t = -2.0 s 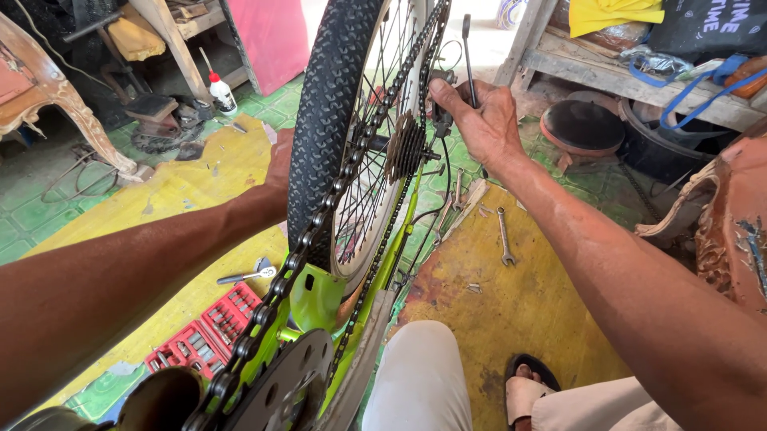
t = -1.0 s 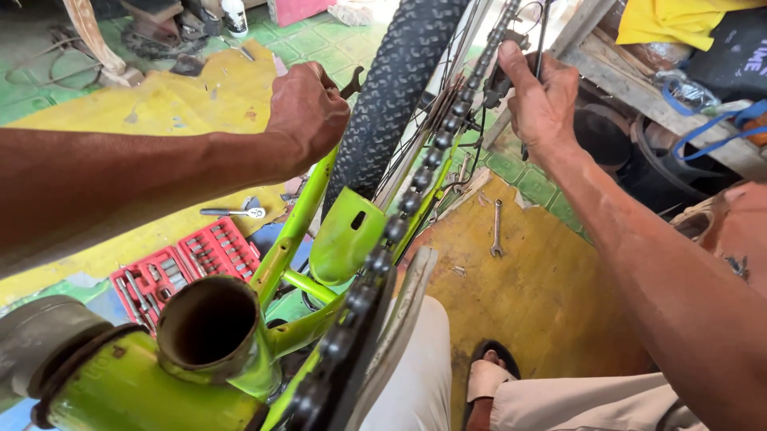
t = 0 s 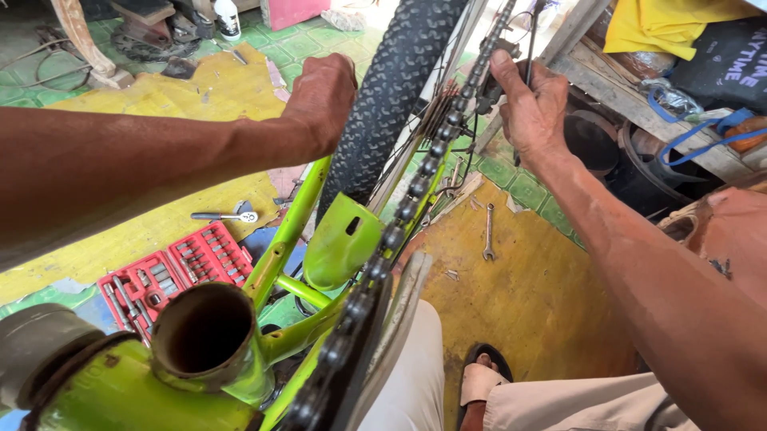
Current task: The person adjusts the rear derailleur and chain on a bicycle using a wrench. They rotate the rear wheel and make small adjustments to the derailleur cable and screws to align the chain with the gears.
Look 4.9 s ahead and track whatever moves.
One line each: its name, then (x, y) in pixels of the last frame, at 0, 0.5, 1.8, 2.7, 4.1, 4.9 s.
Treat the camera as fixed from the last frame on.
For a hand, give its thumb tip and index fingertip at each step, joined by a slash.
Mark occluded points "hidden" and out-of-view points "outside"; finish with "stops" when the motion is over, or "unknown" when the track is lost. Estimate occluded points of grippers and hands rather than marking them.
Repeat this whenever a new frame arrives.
long black socket wrench: (529, 66) (534, 65) (535, 80) (547, 72) (540, 86) hidden
rear derailleur: (495, 78) (499, 78) (498, 86) (505, 80) (509, 73) (518, 74)
left hand: (342, 88)/(342, 92) (371, 95)/(350, 97) (321, 1)/(305, 37) (712, 3)/(659, 8) (524, 71)/(512, 83) (531, 69)/(507, 55)
right hand: (497, 57)/(504, 92) (499, 58)/(505, 99) (498, 71)/(499, 104) (508, 87)/(507, 90) (507, 84)/(503, 94) (610, 50)/(605, 56)

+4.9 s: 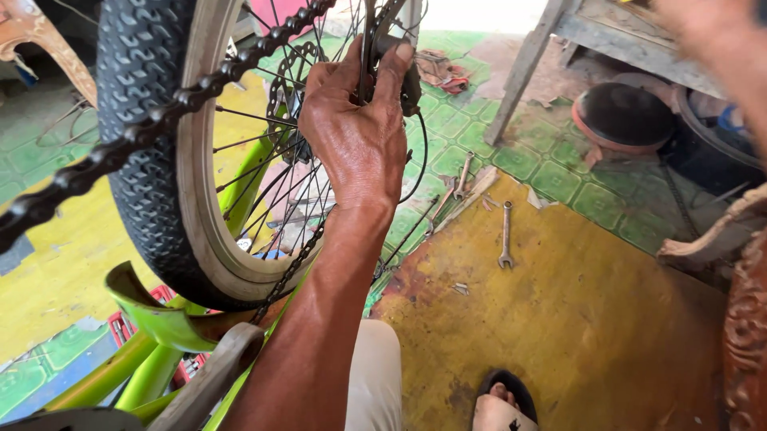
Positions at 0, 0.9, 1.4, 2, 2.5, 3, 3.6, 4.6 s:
black combination wrench: hidden hidden (475, 261) (471, 303) hidden hidden (460, 289) (460, 289)
rear derailleur: (393, 62) (384, 69) (417, 93) (415, 102) hidden hidden (410, 103) hidden
left hand: (401, 54)/(375, 42) (393, 61)/(363, 50) (388, 75)/(374, 100) (391, 79)/(375, 97) (384, 90)/(369, 110) unknown
right hand: outside (540, 10)/(543, 19) (469, 264)/(476, 268) (449, 274)/(459, 265) (375, 231)/(382, 227) (401, 194)/(391, 198) (409, 158)/(395, 148) (408, 151)/(395, 150)

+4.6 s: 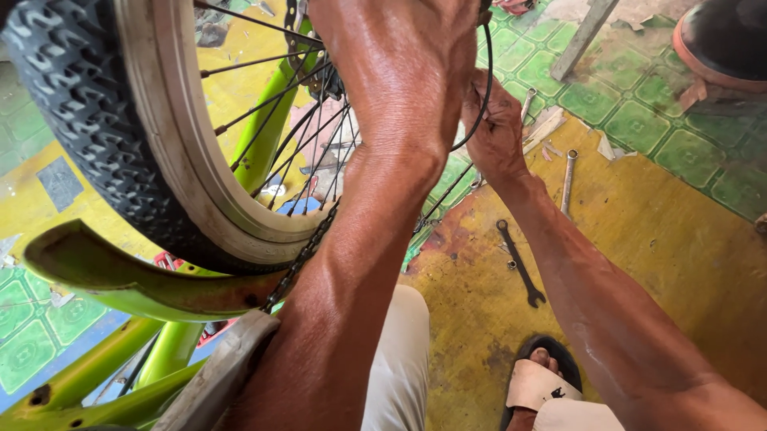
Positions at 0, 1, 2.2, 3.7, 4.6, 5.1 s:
thin black metal stay rod: (446, 198) (446, 198) (446, 198) (446, 198) (458, 163) (479, 106)
left hand: outside/(426, 3) outside outside outside outside outside
right hand: (467, 86)/(450, 84) (466, 81)/(448, 81) (471, 77)/(460, 101) (463, 169)/(462, 174) (487, 68)/(498, 80) (509, 18)/(516, 14)

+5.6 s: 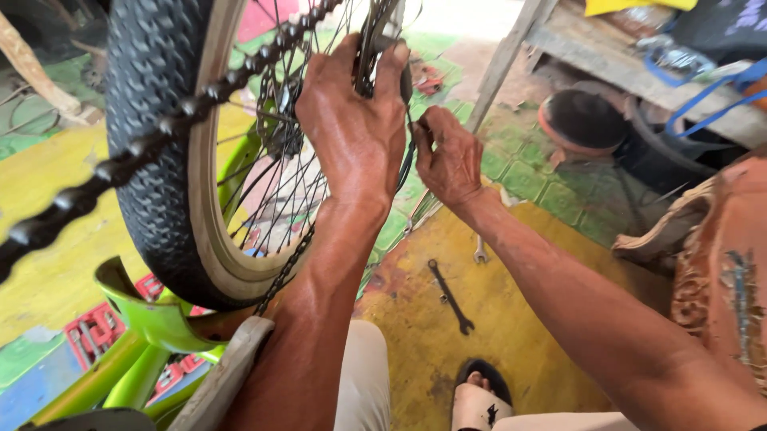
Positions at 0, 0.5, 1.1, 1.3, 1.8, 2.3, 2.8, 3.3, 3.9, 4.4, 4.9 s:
rear derailleur: (389, 62) (380, 62) (380, 55) (380, 53) (386, 63) (400, 58) (405, 68) (402, 60) (401, 66) stops
thin black metal stay rod: (405, 165) (405, 164) (405, 162) (405, 156) (405, 156) (400, 196) (394, 235) (393, 245) (402, 247) (413, 248) (426, 239)
left hand: (395, 51)/(355, 38) (388, 55)/(347, 47) (388, 53)/(351, 45) (389, 54)/(353, 47) (392, 62)/(357, 54) (408, 48)/(375, 49) (409, 56)/(387, 53) (409, 51)/(382, 49) (408, 56)/(381, 51) (412, 58)/(387, 53) (415, 56)/(383, 48)
right hand: (419, 124)/(428, 126) (422, 111)/(428, 125) (433, 94)/(431, 100) (455, 54)/(449, 62) (425, 191)/(434, 182) (390, 240)/(381, 253) (421, 176)/(397, 180) (402, 190)/(383, 186) (412, 176)/(391, 160) (403, 188)/(394, 160) (407, 182)/(392, 171)

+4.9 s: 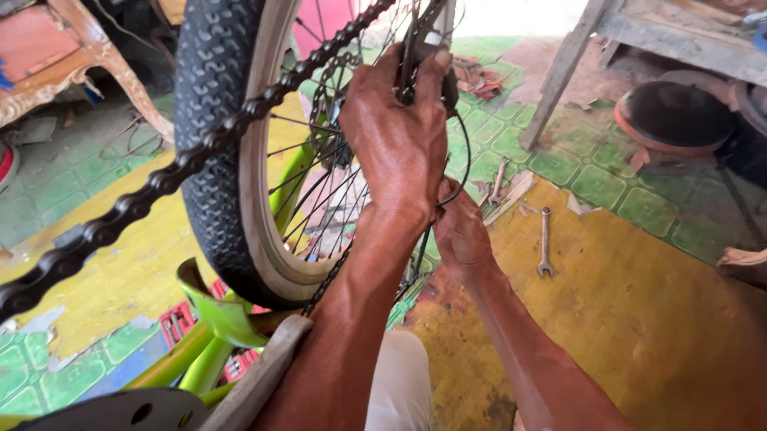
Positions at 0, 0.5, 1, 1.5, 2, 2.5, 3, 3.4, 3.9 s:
thin black metal stay rod: (424, 245) (424, 241) (428, 227) (428, 227) (429, 223) (434, 217) (437, 208) (431, 224) (429, 224)
right hand: (444, 184)/(430, 172) (448, 180)/(438, 166) (452, 162)/(435, 157) (452, 159)/(439, 157) (451, 161)/(440, 155) (459, 155)/(450, 148) (459, 147)/(444, 144) (455, 148)/(436, 139) (443, 158)/(436, 131)

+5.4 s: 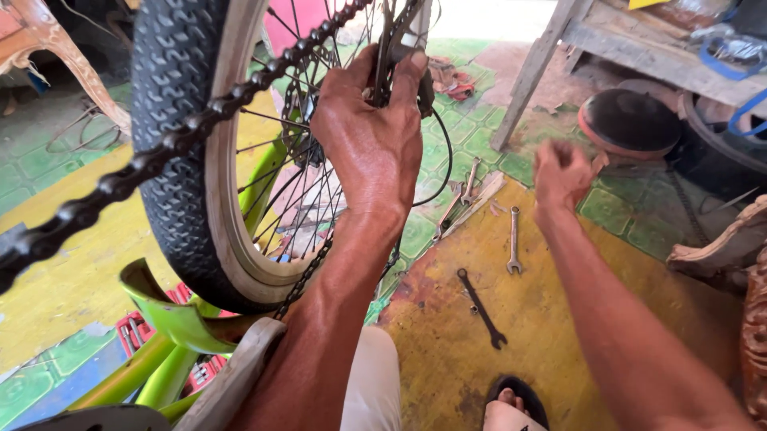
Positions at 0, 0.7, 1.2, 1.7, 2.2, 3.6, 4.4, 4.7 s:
right hand: (539, 153)/(541, 154) (478, 323)/(484, 314) (477, 213)/(480, 217) (434, 154)/(430, 137) (430, 139)/(427, 148) stops

